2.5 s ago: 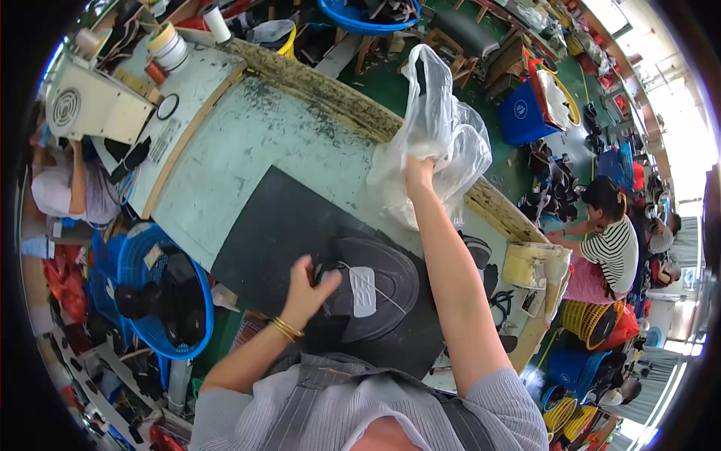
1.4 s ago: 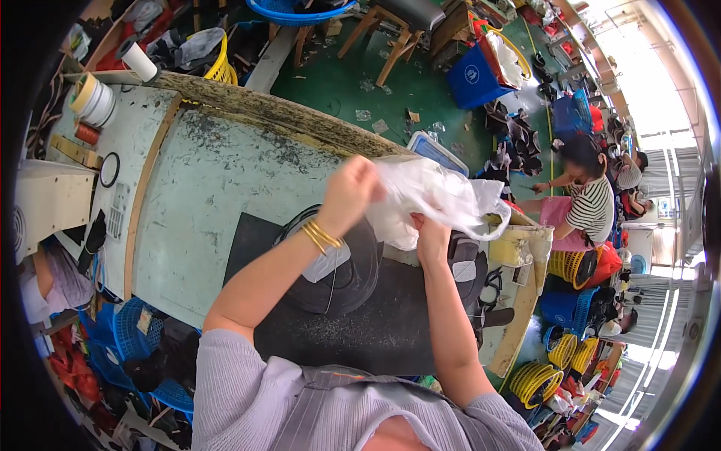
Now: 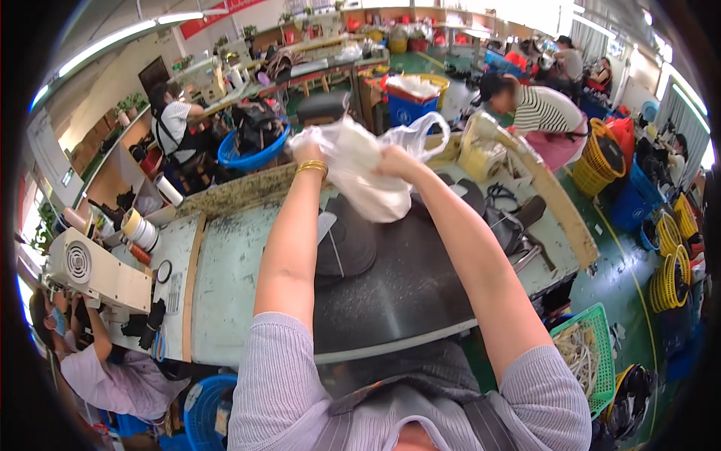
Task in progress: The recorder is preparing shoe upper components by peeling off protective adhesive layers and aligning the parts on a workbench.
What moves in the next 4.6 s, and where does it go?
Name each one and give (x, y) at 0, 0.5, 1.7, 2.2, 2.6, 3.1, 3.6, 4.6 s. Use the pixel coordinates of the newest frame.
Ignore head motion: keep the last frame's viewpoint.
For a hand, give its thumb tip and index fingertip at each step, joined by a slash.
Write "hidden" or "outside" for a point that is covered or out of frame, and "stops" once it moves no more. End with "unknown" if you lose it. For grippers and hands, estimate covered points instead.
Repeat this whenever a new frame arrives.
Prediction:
translucent white plastic bag: (363, 169) (388, 171) (373, 173) stops
fanned stack of black shoe uppers: (462, 197) (462, 197) (453, 183) (376, 260) (359, 296) (362, 304) (339, 261) (329, 256)
stack of white toe pieces: hidden (455, 124) (453, 276) (453, 276) (453, 276) (453, 276) (446, 276) (427, 245)
white tie string: hidden hidden hidden (400, 273) (394, 297) (482, 213) (499, 221) (499, 221)
left hand: (317, 133)/(315, 137) (345, 135)/(344, 137) (302, 222)/(279, 219) (380, 301)/(373, 287) (332, 323)/(324, 305) (321, 289)/(322, 275) (338, 240)/(327, 215) (388, 275)/(371, 254)
right hand: (375, 175)/(379, 166) (438, 152)/(442, 142) (473, 204)/(475, 192) (403, 306)/(414, 280) (393, 325)/(389, 339) (480, 214)/(480, 223) (441, 280)/(446, 249) (437, 235)/(440, 232)

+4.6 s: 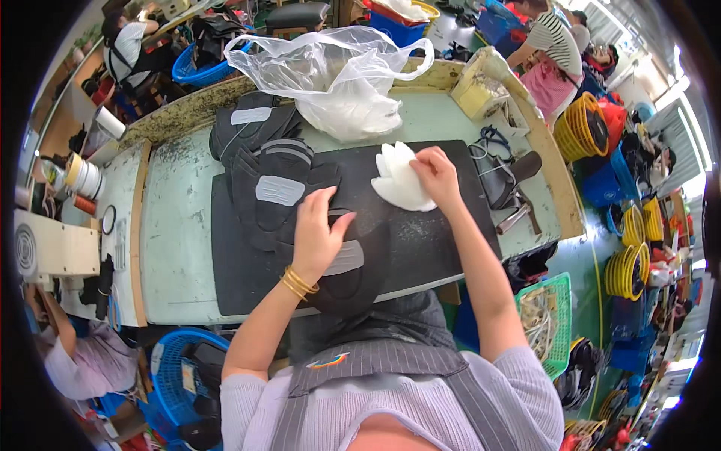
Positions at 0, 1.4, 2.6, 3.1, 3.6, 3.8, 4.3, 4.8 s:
stack of white toe pieces: (402, 179) (384, 168) (393, 169) stops
white crescent toe piece: hidden hidden (366, 253) (291, 247) (339, 284) (340, 292) (352, 299) (352, 299)
left hand: (353, 215)/(332, 188) (367, 216)/(366, 209) (350, 236)/(349, 237) (275, 243)/(282, 237) (319, 283)/(313, 276) (322, 291)/(314, 284) (284, 288)/(259, 270) (234, 275)/(211, 275)
right hand: (412, 166)/(416, 162) (384, 179)/(384, 173) (377, 225)/(371, 225) (362, 210)/(362, 187) (365, 276)/(367, 264) (367, 284)/(372, 256) (400, 276)/(423, 239) (487, 232)/(503, 235)

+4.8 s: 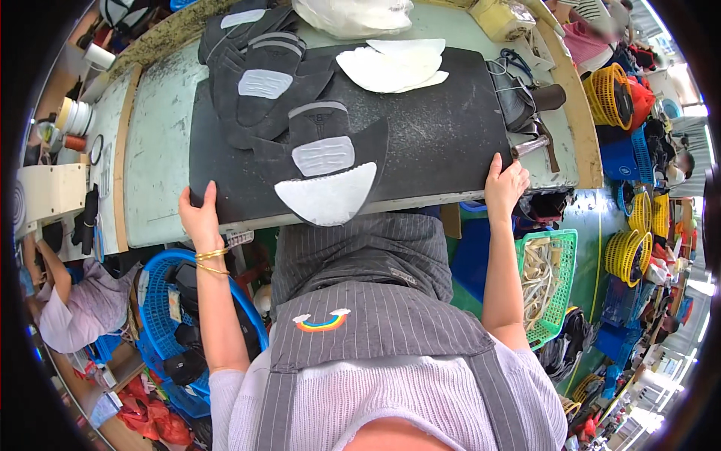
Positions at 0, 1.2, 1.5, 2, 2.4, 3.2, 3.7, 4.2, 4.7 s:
stack of brown film-backed linings: (546, 99) (506, 90) (419, 102) (375, 100) (343, 95) (483, 122) (477, 103) (474, 94) (477, 97)
left hand: (212, 184)/(191, 187) (519, 133)/(508, 88) (419, 78)/(437, 83) (338, 58)/(366, 57) (280, 46)/(341, 37) (470, 102)/(471, 92) (444, 147)/(450, 131) (437, 116)/(433, 110) (441, 108)/(439, 112)
right hand: (499, 157)/(516, 164) (503, 101)/(526, 89) (412, 155)/(430, 142) (399, 170)/(406, 149) (419, 247)/(423, 232) (506, 149)/(495, 137) (474, 129)/(492, 126) (452, 121)/(459, 114) (464, 117)/(462, 115)

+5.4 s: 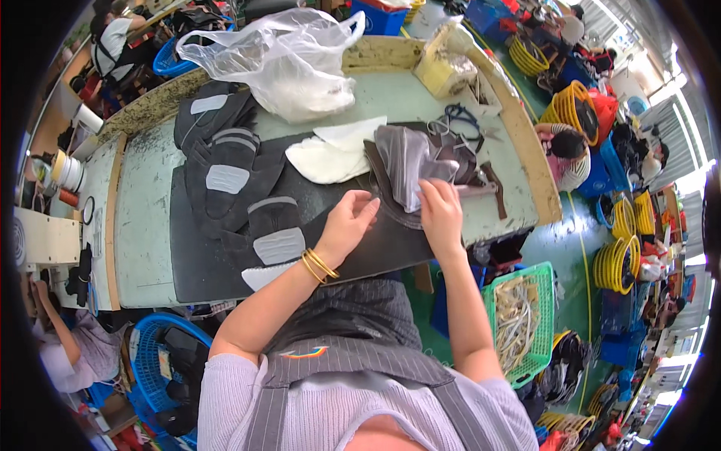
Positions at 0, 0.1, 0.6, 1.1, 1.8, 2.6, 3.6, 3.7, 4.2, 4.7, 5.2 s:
fanned stack of black shoe uppers: (228, 180) (228, 180) (228, 180) (243, 185) (204, 161) stops
brown fabric lining piece: (419, 163) (422, 163) (432, 155) (351, 216) (275, 219) (263, 251) (264, 248) (272, 246) (310, 273) (319, 287) (295, 298)
clear backing film: hidden hidden hidden hidden hidden hidden (321, 223) (306, 236) (418, 327) hidden hidden
left hand: (377, 206)/(372, 200) (368, 220)/(366, 215) (298, 271)/(293, 247) (250, 161)/(238, 133) (302, 224)/(311, 217) (307, 237)/(316, 230) (299, 244)/(303, 252) (291, 234)/(303, 247) (313, 245)/(317, 245) (294, 314)/(311, 299) (280, 295)/(282, 285)
right hand: (424, 196)/(426, 189) (409, 192)/(409, 186) (462, 164)/(462, 165) (369, 234)/(372, 233) (316, 226)/(315, 211) (319, 239)/(306, 228) (331, 221)/(340, 221) (314, 252)/(322, 248) (445, 314)/(448, 310) (371, 270)/(336, 261) (360, 274)/(346, 266)

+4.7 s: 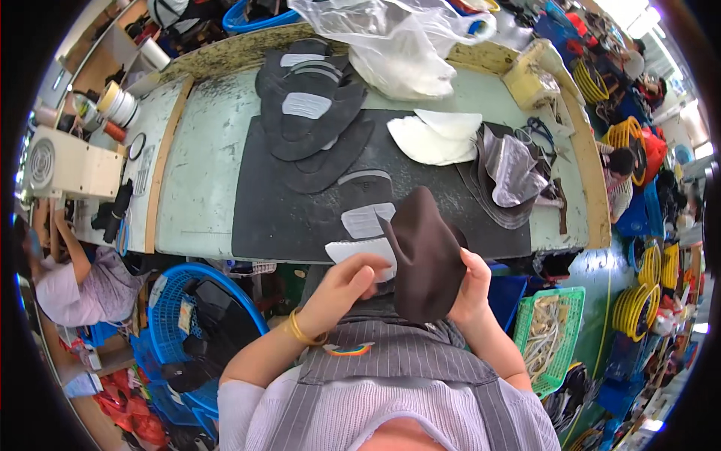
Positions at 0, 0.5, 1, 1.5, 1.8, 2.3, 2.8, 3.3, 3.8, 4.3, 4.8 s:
brown fabric lining piece: (426, 257) (391, 266) (358, 221) (361, 221) (374, 221) (370, 214) stops
black shoe upper with gray patch: hidden hidden hidden hidden hidden hidden hidden (307, 99) (307, 87) (370, 183) (370, 183)
white crescent toe piece: hidden hidden hidden hidden hidden hidden hidden hidden (472, 95) (448, 152) (423, 175)
left hand: (381, 283)/(394, 271) (362, 262)/(364, 252) (323, 222)/(314, 218) (324, 224)/(310, 210) (372, 268)/(369, 238) (338, 258)/(361, 236) (344, 199)/(342, 180) (321, 94)/(316, 81) (282, 71)/(274, 61) (418, 169)/(416, 156) (409, 195)/(415, 193)
right hand: (461, 252)/(425, 237) (441, 255)/(425, 245) (400, 213)/(398, 208) (401, 218)/(401, 211) (414, 211)/(419, 209) (443, 194)/(450, 185) (368, 264)/(351, 230) (386, 219)/(384, 202) (478, 121)/(477, 122) (481, 154)/(480, 147) (423, 199)/(422, 184)

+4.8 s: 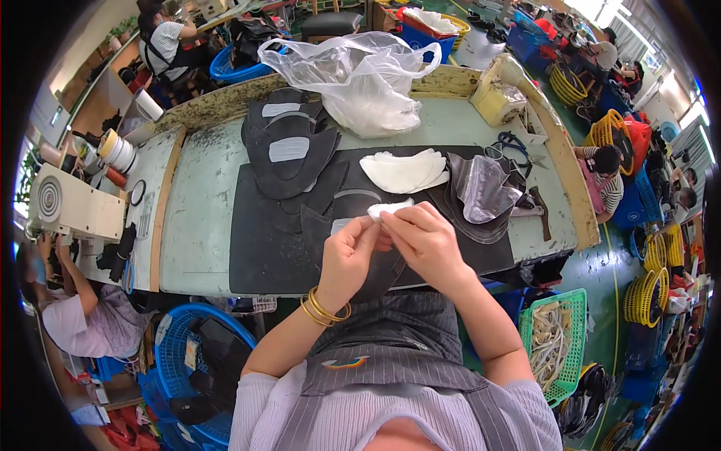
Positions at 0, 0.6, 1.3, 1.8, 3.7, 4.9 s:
white crescent toe piece: (389, 210) (365, 265) (356, 271) (365, 272) (334, 268) (334, 268)
brown fabric lining piece: hidden hidden hidden hidden (366, 242) (396, 288)
left hand: (379, 229)/(387, 227) (330, 245)/(345, 237) (329, 259)/(325, 246) (345, 285)/(349, 251) (394, 247)/(390, 253) (432, 338)/(435, 326)
right hand: (392, 232)/(388, 218) (460, 256)/(461, 261) (384, 259)/(393, 255) (388, 256)/(401, 238) (419, 233)/(419, 228) (448, 277)/(415, 283)

